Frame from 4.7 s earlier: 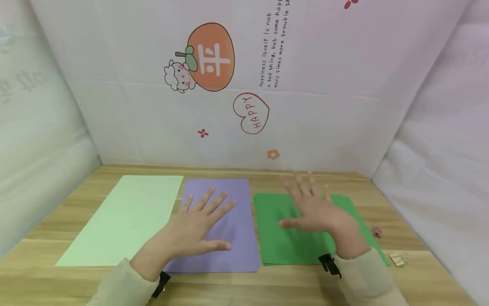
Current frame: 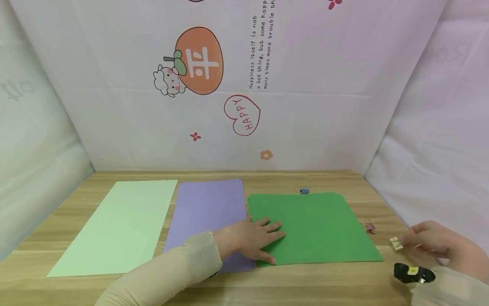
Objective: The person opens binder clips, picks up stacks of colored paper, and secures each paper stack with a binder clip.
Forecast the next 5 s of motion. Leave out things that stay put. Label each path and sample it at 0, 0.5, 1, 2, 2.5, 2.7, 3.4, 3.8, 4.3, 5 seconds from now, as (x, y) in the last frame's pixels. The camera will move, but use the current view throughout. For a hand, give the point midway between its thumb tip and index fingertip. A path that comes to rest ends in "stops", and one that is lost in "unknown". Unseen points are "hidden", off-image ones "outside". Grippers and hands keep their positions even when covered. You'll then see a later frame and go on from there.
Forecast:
dark green paper stack: (309, 226) (309, 226) (309, 226) (309, 226) (309, 226) (309, 226) (308, 229) (308, 228) (308, 232) (307, 238)
yellow binder clip: (392, 242) (393, 233) (391, 229) (385, 222) (377, 222) (376, 221) (375, 220) (377, 216) stops

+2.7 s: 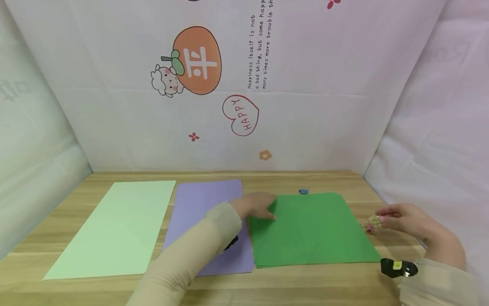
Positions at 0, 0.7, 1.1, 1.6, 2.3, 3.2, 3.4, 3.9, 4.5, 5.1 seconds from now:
dark green paper stack: (307, 227) (307, 230) (308, 229) (307, 232) (307, 239) (301, 232) (299, 228) (296, 216) (289, 202) (277, 173)
yellow binder clip: (375, 222) (374, 220) (376, 217) (376, 218) (377, 216) (379, 211) (379, 211) (377, 204) (373, 191) (356, 177)
left hand: (282, 207) (280, 208) (281, 212) (281, 207) (269, 211) (264, 205) (262, 200) (255, 195) (245, 194) (233, 183)
right hand: (382, 217) (381, 215) (384, 214) (384, 213) (384, 212) (386, 208) (386, 207) (386, 201) (382, 189) (361, 174)

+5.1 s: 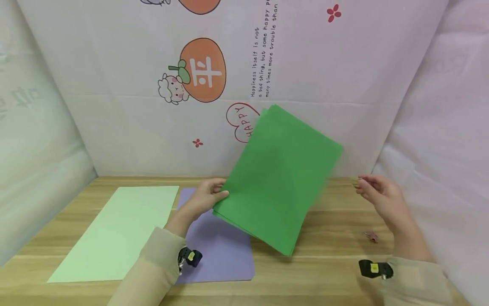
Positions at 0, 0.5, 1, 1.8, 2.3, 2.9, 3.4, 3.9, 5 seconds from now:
dark green paper stack: (280, 178) (272, 174) (251, 156) (243, 147) (246, 150) (246, 150) (249, 149) (248, 150) (265, 148)
yellow binder clip: (357, 184) (325, 169) (312, 155) (294, 163) (292, 165) (292, 165) (289, 165) (287, 165) (306, 161)
left hand: (236, 188) (229, 189) (210, 181) (202, 177) (204, 178) (204, 178) (206, 178) (207, 179) (223, 186)
right hand: (362, 181) (332, 169) (321, 159) (302, 164) (302, 165) (302, 166) (299, 166) (296, 166) (315, 160)

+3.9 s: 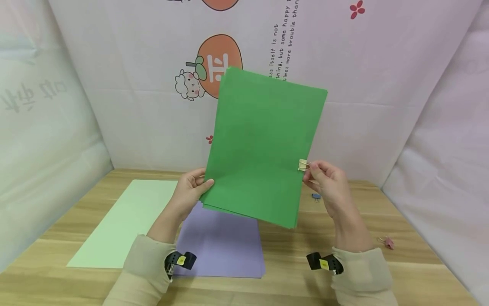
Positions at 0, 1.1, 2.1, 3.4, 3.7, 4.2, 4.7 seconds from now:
dark green paper stack: (262, 148) (280, 147) (296, 173) (312, 226) (317, 237) (318, 247) (318, 247)
yellow binder clip: (303, 165) (323, 162) (338, 177) (349, 227) (354, 240) (355, 250) (355, 246)
left hand: (220, 176) (235, 184) (264, 203) (279, 255) (287, 263) stops
right hand: (312, 167) (333, 160) (348, 177) (359, 227) (365, 241) (367, 253) (367, 247)

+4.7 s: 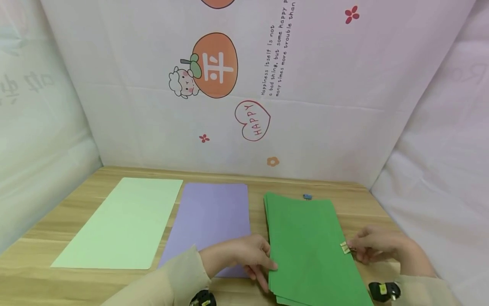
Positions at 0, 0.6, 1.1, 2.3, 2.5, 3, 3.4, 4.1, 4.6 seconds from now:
pink binder clip: hidden hidden (376, 243) (376, 243) (376, 243) (377, 244) (375, 242) (367, 241) (373, 242)
left hand: (276, 267) (274, 265) (271, 242) (227, 234) (223, 235) (219, 241) (221, 244) (223, 246) (226, 247)
right hand: (357, 249) (356, 240) (359, 225) (374, 225) (376, 231) (380, 240) (377, 240) (369, 237) (375, 240)

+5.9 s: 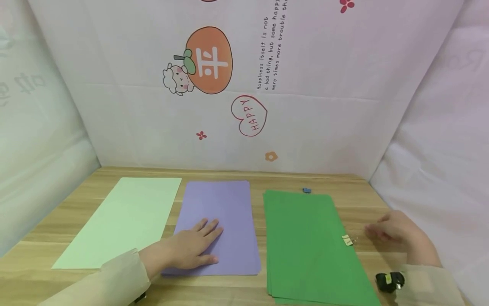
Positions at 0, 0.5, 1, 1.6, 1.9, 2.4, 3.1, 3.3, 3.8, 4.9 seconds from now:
purple paper stack: (215, 224) (215, 224) (215, 224) (215, 224) (215, 224) (218, 228) (222, 234) (221, 234) (219, 233) (210, 215)
right hand: (376, 233) (372, 220) (370, 215) (368, 215) (367, 216) (366, 215) (367, 214) (368, 214) (370, 214) (364, 206)

